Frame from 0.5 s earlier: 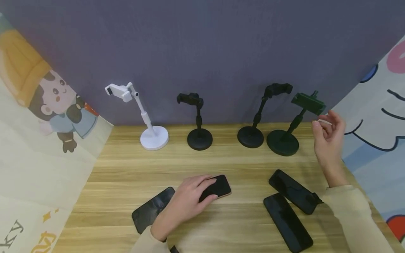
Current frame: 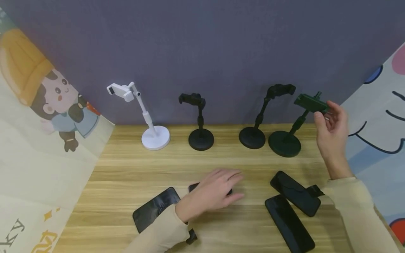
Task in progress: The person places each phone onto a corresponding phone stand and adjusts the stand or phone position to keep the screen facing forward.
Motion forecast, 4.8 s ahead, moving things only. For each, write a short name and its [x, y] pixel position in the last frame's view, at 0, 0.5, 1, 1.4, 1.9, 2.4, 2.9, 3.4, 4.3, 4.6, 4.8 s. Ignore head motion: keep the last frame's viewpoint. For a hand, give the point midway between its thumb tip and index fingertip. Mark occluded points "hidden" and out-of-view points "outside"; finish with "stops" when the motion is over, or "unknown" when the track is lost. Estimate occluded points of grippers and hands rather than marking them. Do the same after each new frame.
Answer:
dark green phone stand: [298, 124] [298, 124] [296, 124] [296, 126] [297, 128] [297, 131] stops
left hand: [247, 186] [263, 165] [264, 151] [266, 150] [266, 149] [270, 152] [274, 153] [276, 155] [281, 159] stops
right hand: [328, 107] [328, 107] [330, 108] [332, 109] [337, 114] [341, 118] [343, 121] stops

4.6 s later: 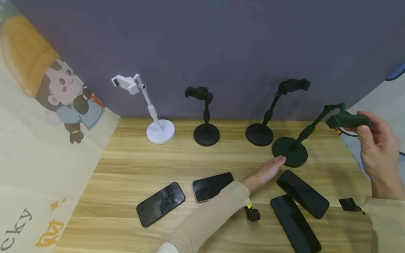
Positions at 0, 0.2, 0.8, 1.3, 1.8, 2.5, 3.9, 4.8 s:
left hand: [289, 159] [289, 159] [289, 159] [289, 159] [294, 166] [299, 192] [294, 202] [291, 199]
right hand: [365, 118] [364, 119] [365, 119] [365, 118] [348, 129] [314, 149] [292, 172] [289, 180]

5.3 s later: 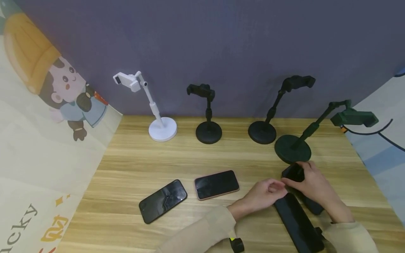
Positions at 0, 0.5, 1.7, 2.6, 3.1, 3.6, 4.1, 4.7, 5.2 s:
black smartphone: [303, 188] [300, 176] [302, 161] [305, 159] [304, 158] [304, 158] [305, 156] [313, 153] [326, 151]
left hand: [289, 190] [288, 185] [295, 179] [295, 174] [292, 171] [292, 171] [291, 169] [298, 167] [301, 167]
right hand: [295, 171] [300, 160] [310, 147] [315, 146] [315, 146] [316, 146] [315, 146] [325, 142] [338, 141]

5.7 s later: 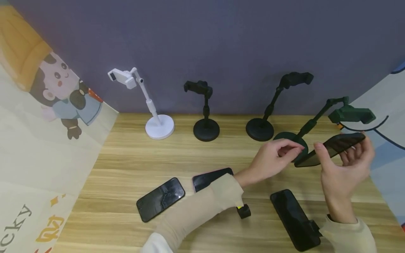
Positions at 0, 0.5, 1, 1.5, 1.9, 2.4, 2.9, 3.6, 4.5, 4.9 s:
black smartphone: [330, 150] [332, 152] [331, 154] [330, 154] [330, 155] [332, 153] [345, 146] [364, 135] [370, 122] [369, 120]
left hand: [305, 151] [317, 128] [343, 113] [352, 113] stops
right hand: [343, 138] [345, 141] [345, 142] [343, 143] [344, 144] [346, 143] [359, 137] [378, 128] [378, 114] [382, 111]

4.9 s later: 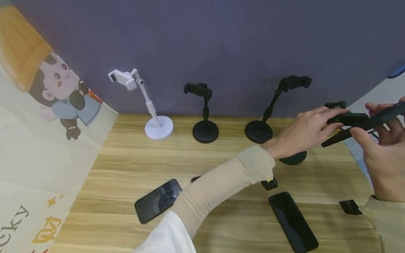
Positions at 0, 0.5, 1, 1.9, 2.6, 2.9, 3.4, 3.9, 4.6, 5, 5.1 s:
black smartphone: [366, 124] [363, 121] stops
left hand: [351, 120] [349, 120] [347, 119] [345, 119] [343, 119] [343, 118] [342, 117] [341, 118] stops
right hand: [380, 115] [377, 107] [375, 105] [381, 104] [379, 104] [375, 102] [371, 100] [372, 100] [373, 101] stops

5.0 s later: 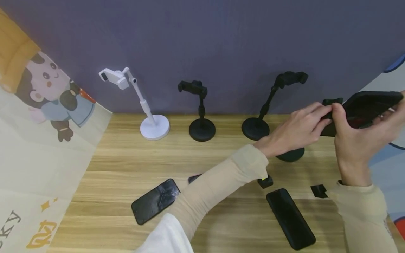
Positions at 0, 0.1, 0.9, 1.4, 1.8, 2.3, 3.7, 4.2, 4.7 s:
left hand: [336, 117] [337, 117] [338, 117] [337, 116] [336, 117] [337, 115] [318, 125] [291, 146] [276, 161]
right hand: [369, 98] [370, 99] [369, 104] [364, 112] [363, 113] [363, 111] [365, 114] [386, 128] unknown

